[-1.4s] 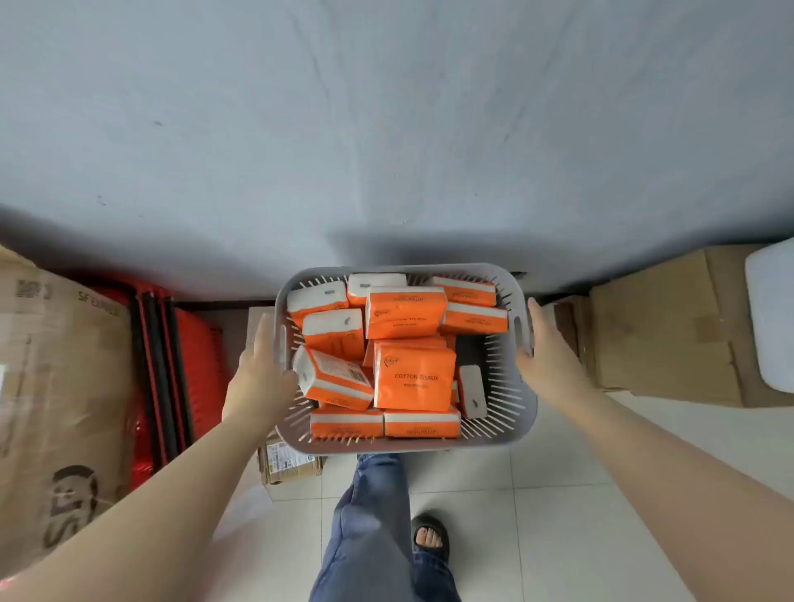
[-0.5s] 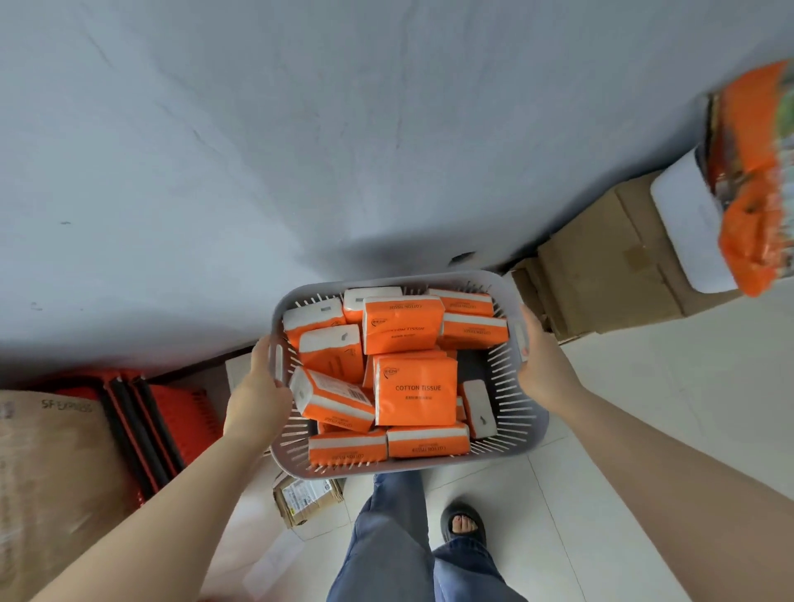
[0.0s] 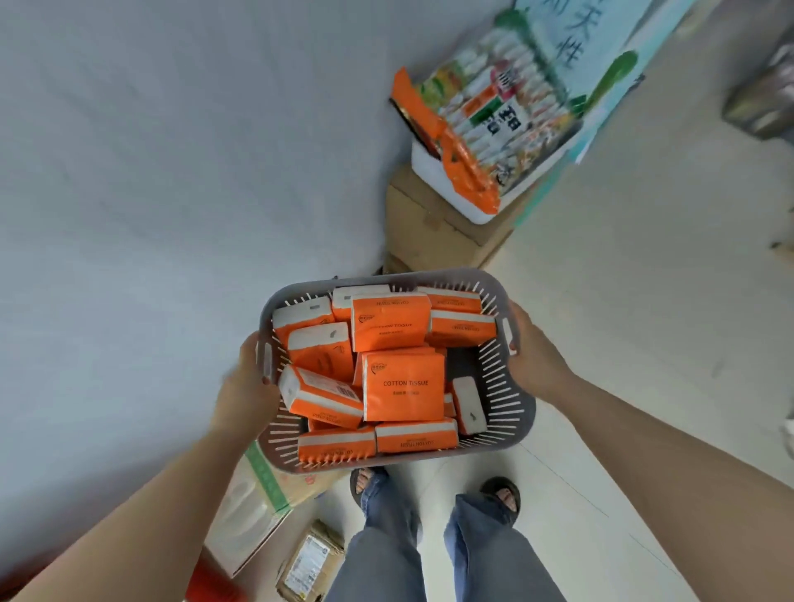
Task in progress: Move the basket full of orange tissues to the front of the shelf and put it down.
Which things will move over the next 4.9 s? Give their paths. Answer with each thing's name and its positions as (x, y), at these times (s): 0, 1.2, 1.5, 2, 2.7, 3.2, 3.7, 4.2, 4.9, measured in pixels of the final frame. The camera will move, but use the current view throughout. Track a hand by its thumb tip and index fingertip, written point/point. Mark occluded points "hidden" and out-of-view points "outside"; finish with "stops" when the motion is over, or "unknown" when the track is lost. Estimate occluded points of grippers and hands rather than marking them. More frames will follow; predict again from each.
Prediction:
gray plastic basket: (397, 371) outside outside outside outside outside outside outside outside
left hand: (277, 372)/(261, 336) outside outside outside outside outside outside outside outside
right hand: (478, 338)/(496, 296) outside outside outside outside outside outside outside outside

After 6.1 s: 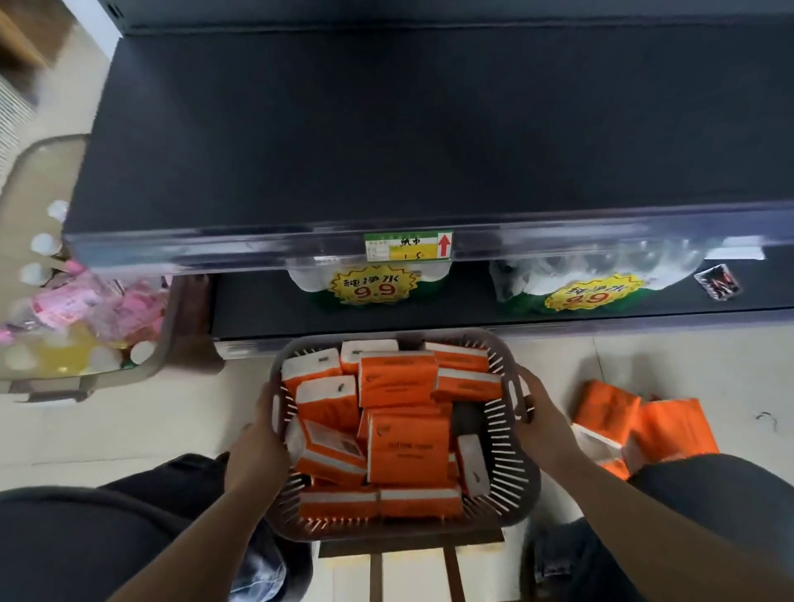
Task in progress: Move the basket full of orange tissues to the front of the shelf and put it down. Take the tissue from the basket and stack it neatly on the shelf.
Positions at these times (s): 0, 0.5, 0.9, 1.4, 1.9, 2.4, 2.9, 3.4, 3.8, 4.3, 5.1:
orange tissue pack: (397, 379) (397, 379) (397, 379) (397, 379) (389, 379) (389, 376) (380, 341) (328, 378) (220, 283) (130, 48) (166, 15)
orange tissue pack: (408, 449) (408, 449) (408, 449) (408, 449) (399, 442) (396, 436) (351, 425) (251, 353) (111, 255) (130, 98) outside
left hand: (286, 422)/(271, 377) (299, 418)/(274, 379) (295, 417)/(272, 379) (316, 410)/(313, 370) (383, 440)/(379, 393) (379, 450)/(379, 418) (337, 420)/(332, 389) (261, 330)/(269, 332) (102, 214)/(187, 208) (66, 2)/outside outside
right hand: (499, 406)/(508, 367) (476, 398)/(488, 364) (468, 398)/(484, 361) (445, 377)/(445, 351) (411, 378)/(408, 344) (410, 369)/(404, 354) (411, 340)/(408, 323) (373, 361)/(366, 351) (266, 254)/(260, 216) (135, 41)/outside (175, 17)/outside

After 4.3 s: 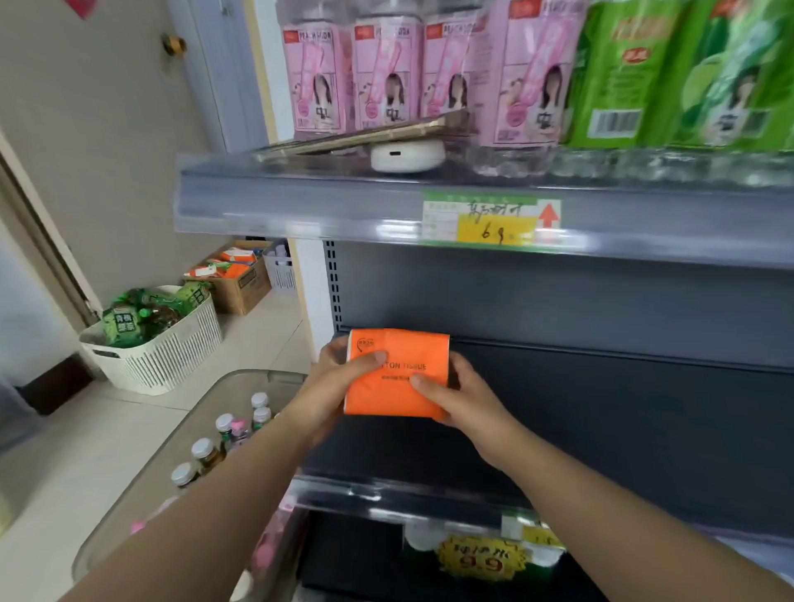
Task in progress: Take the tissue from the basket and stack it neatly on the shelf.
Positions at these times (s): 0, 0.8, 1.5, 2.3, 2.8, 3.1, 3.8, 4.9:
orange tissue pack: (397, 372) (383, 334) stops
orange tissue pack: (379, 392) (382, 304) stops
left hand: (386, 357)/(377, 340) (373, 324)/(370, 309) (375, 323)/(369, 301) (379, 324)/(366, 306) (388, 348)/(361, 300) (405, 367)/(390, 323) (472, 505)/(455, 435) outside
right hand: (409, 375)/(424, 350) (387, 335)/(403, 308) (389, 336)/(404, 307) (385, 325)/(409, 305) (408, 339)/(425, 302) (424, 358)/(439, 320) (488, 490)/(500, 427) outside

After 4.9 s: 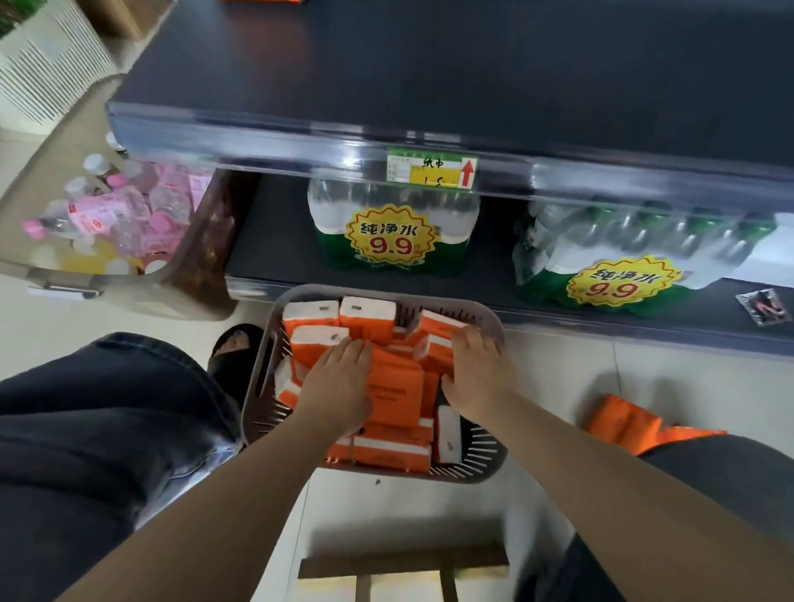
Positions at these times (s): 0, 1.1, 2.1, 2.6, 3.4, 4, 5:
orange tissue pack: (392, 391) (389, 400) (356, 335) (298, 241) outside outside outside
orange tissue pack: (437, 354) (441, 349) (458, 296) (387, 257) (277, 4) outside outside
left hand: (374, 394)/(373, 335) (368, 394)/(368, 359) (343, 318)/(320, 287) (293, 196)/(294, 209) outside outside outside
right hand: (441, 370)/(450, 327) (458, 360)/(456, 341) (471, 290)/(473, 270) (399, 212)/(404, 195) outside outside outside

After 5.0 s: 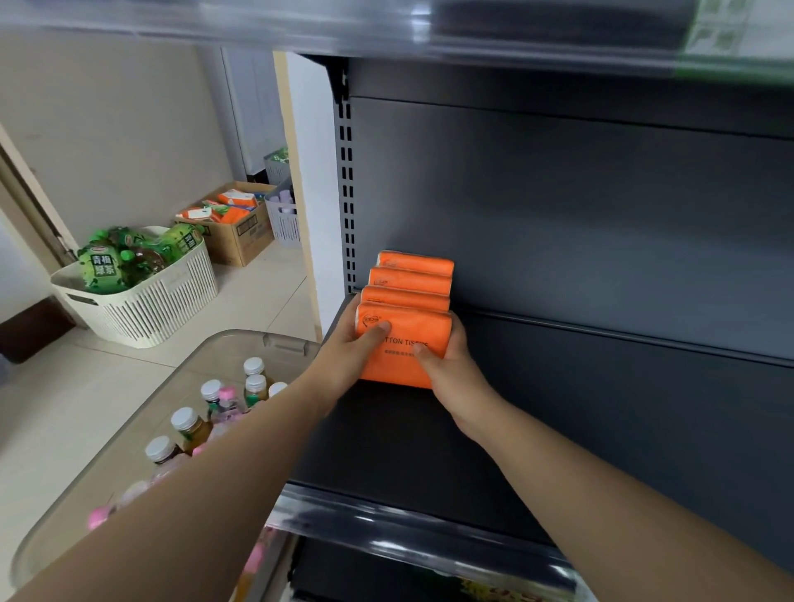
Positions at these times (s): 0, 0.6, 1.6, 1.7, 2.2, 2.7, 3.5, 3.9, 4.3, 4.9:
left hand: (388, 318)/(390, 294) (394, 327)/(383, 305) (468, 381)/(452, 304) (489, 410)/(470, 326) outside/(510, 508) outside outside outside outside outside
right hand: (412, 338)/(429, 302) (412, 343)/(434, 306) (515, 380)/(545, 308) (532, 408)/(564, 330) outside/(615, 501) outside outside outside outside outside

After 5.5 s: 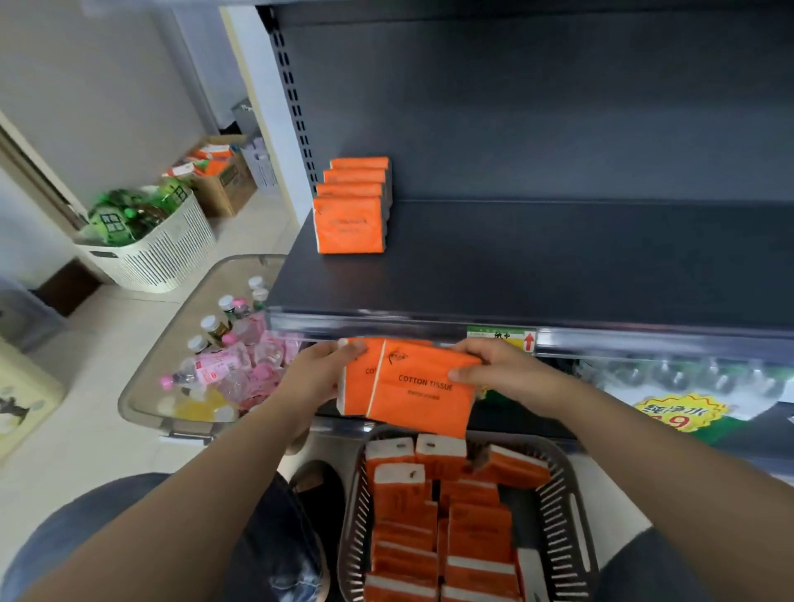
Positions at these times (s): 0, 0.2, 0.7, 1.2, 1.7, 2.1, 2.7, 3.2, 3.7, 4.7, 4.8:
orange tissue pack: (361, 376) (343, 336) (341, 232) (338, 210) (342, 215) stops
orange tissue pack: (422, 389) (394, 360) (345, 275) (336, 244) (341, 251) (340, 256) stops
left hand: (362, 342)/(362, 351) (344, 309)/(355, 322) (334, 241)/(344, 238) (329, 222)/(320, 212) (335, 228)/(325, 209) (335, 230)/(329, 217) (334, 235)/(329, 224) (333, 238)/(313, 185) (382, 253)/(372, 201) (436, 434)/(426, 371) (429, 452)/(422, 388)
right hand: (444, 371)/(439, 361) (413, 340)/(412, 324) (364, 253)/(380, 223) (344, 239)/(368, 212) (348, 248)/(372, 214) (346, 253)/(375, 221) (341, 258)/(375, 220) (357, 254)/(386, 195) (402, 263)/(416, 197) (489, 427)/(495, 355) (491, 443)/(496, 373)

